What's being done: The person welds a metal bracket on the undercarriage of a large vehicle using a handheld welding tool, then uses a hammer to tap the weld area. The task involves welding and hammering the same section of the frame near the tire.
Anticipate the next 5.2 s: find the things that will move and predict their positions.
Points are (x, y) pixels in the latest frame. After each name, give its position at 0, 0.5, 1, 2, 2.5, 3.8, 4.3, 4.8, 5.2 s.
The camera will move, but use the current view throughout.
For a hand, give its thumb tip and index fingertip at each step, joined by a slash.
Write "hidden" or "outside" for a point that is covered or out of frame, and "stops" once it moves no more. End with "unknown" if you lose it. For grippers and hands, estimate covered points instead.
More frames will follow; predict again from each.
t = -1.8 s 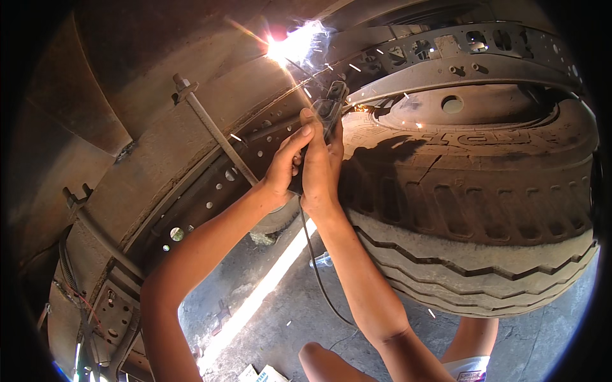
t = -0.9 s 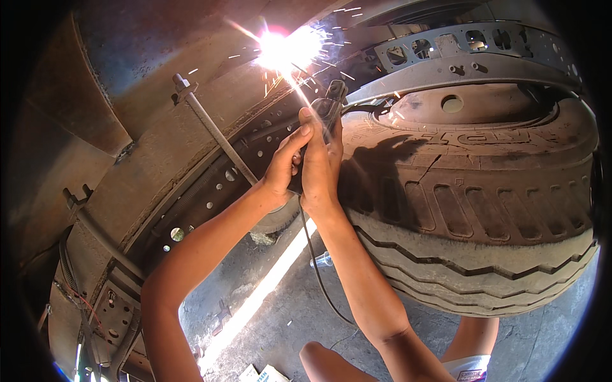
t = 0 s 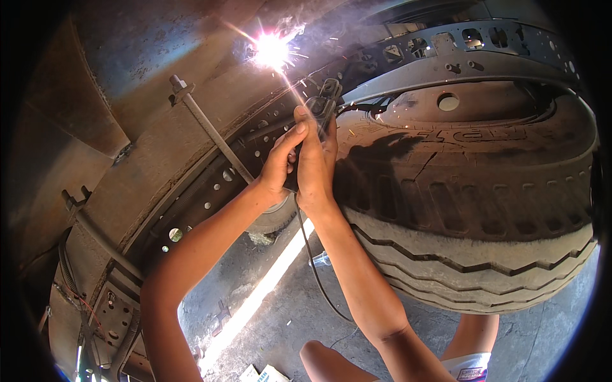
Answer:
black welding electrode holder with rod: (319, 111) (318, 112) (325, 115) (322, 132) (315, 144) (413, 316) (437, 310) stops
flat screwdriver with dark handle: hidden hidden hidden hidden hidden (389, 329) (399, 325) (378, 309) (347, 310)
left hand: (299, 124)/(310, 133) (299, 123)/(308, 135) (309, 126)/(313, 137) (293, 146)/(279, 131) unknown
right hand: (302, 113)/(309, 106) (301, 112)/(308, 109) (306, 116)/(311, 110) (336, 118)/(324, 114) (327, 122)/(321, 118) (412, 311)/(409, 312) (464, 306)/(467, 304) (417, 325)/(420, 311) (357, 317)/(347, 301)

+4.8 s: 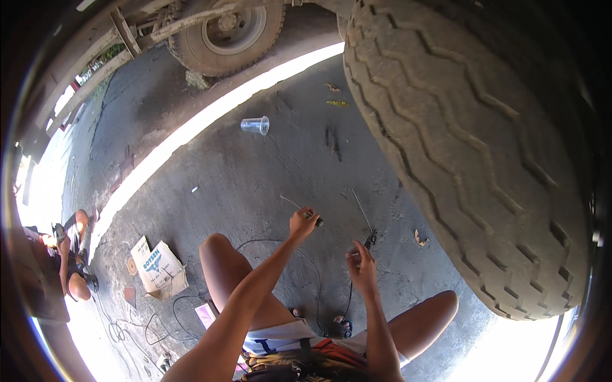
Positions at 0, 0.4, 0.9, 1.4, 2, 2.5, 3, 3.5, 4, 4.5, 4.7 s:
flat screwdriver with dark handle: (306, 213) (308, 216) (306, 247) (302, 247) (295, 247) (281, 244) (335, 298) (285, 281) (234, 224) hidden hidden
ball-peen hammer: hidden hidden (244, 347) (270, 354) (208, 319) (196, 292) (312, 266) (389, 324) (470, 276) (465, 260) (517, 219)
left hand: (317, 216)/(314, 216) (305, 199)/(316, 191) (212, 256)/(213, 250) (273, 344)/(262, 343) (198, 308)/(185, 305) (178, 269)/(165, 256) (301, 299)/(295, 304) (306, 276)/(304, 260) (250, 222)/(240, 212) unknown
right hand: (347, 254)/(354, 239) (306, 226)/(308, 200) (305, 250)/(306, 239) (301, 248)/(301, 234) (295, 250)/(291, 237) (268, 235)/(271, 228) (277, 228)/(282, 250) (283, 263)/(290, 255) (341, 241)/(339, 226) (332, 224)/(332, 196) (359, 191)/(352, 161)

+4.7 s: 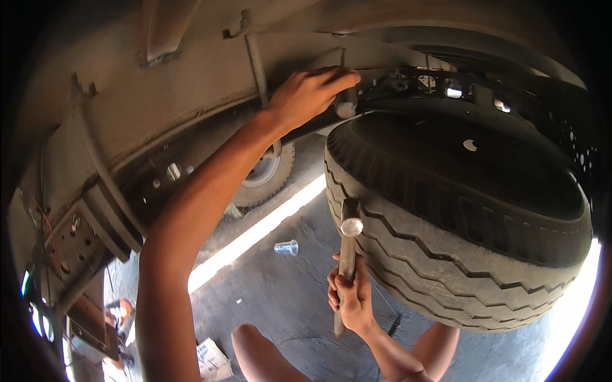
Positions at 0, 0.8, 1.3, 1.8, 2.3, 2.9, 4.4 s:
flat screwdriver with dark handle: (345, 88) (318, 73) (315, 71) (314, 69) (314, 70) (315, 72) (317, 63)
ball-peen hammer: (347, 260) (337, 207) (310, 179) (293, 146) (299, 144) (338, 160) (330, 112)
left hand: (323, 91)/(351, 77) (304, 84)/(329, 71) (312, 79)/(321, 72) (311, 82)/(323, 68) (312, 87)/(323, 70) (319, 79)/(325, 69) (310, 71)/(331, 53)
right hand: (336, 276)/(334, 261) (321, 229)/(339, 199) (308, 208)/(317, 176) (283, 171)/(297, 156) (285, 170)/(300, 167) (303, 186)/(311, 179) (287, 151)/(302, 151)

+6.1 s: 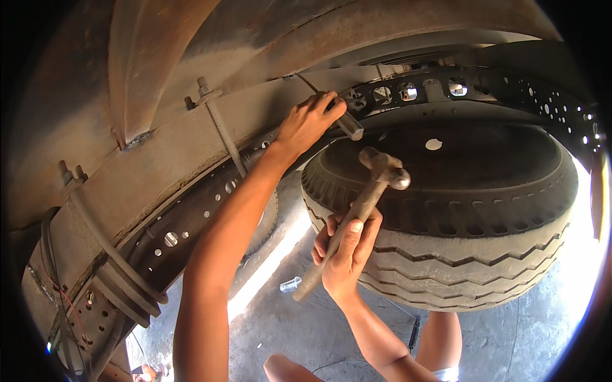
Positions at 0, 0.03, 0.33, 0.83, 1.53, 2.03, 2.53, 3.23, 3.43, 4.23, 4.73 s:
flat screwdriver with dark handle: (336, 112) (337, 111) (340, 98) (342, 92) (342, 90) (348, 99) (338, 91) (334, 92) (341, 90) (313, 119) (304, 122)
ball-peen hammer: (357, 216) (356, 215) (365, 199) (370, 174) (358, 167) (358, 168) (344, 155) (334, 149) (352, 163) (342, 164) (344, 169)
left hand: (321, 112)/(336, 102) (323, 112)/(339, 101) (331, 102)/(344, 89) (334, 97)/(343, 82) (337, 97)/(345, 79) (342, 105)/(355, 89) (334, 96)/(346, 79) (337, 98)/(345, 80) (334, 95)/(341, 77) (308, 134)/(327, 119) (294, 127)/(314, 118)
right hand: (355, 216)/(348, 200) (360, 215)/(350, 199) (387, 204)/(370, 176) (386, 161)/(365, 151) (398, 155)/(366, 149) (399, 158)/(367, 151) (368, 146)/(342, 149) (361, 146)/(334, 146) (378, 161)/(345, 151) (371, 166)/(343, 150) (357, 171)/(341, 153)

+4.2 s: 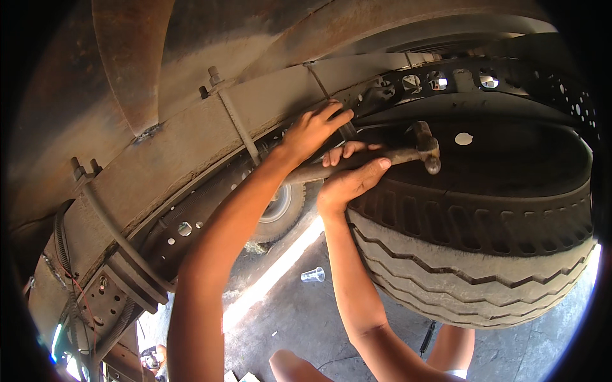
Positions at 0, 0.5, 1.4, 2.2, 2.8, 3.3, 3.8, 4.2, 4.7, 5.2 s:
flat screwdriver with dark handle: (336, 111) (325, 114) (316, 115) (267, 337) (283, 360) (267, 192) (319, 120) (313, 114) (314, 114) (313, 108)
ball-peen hammer: (363, 160) (365, 167) (353, 250) (370, 364) (371, 372) (377, 376) (364, 367) (348, 353) (318, 282) (331, 227)
left hand: (330, 126)/(351, 110) (315, 119)/(337, 110) (299, 123)/(320, 100) outside outside (308, 198)/(310, 199) (310, 120)/(325, 102) (302, 119)/(319, 101) (302, 122)/(320, 102) (309, 115)/(319, 98)
right hand: (394, 164)/(366, 145) (378, 170)/(362, 148) (336, 270)/(346, 248) (364, 368)/(370, 363) (363, 376)/(368, 371) (366, 381)/(371, 378) (356, 369)/(364, 363) (341, 358)/(350, 348) (308, 295)/(321, 271) (304, 225)/(322, 207)

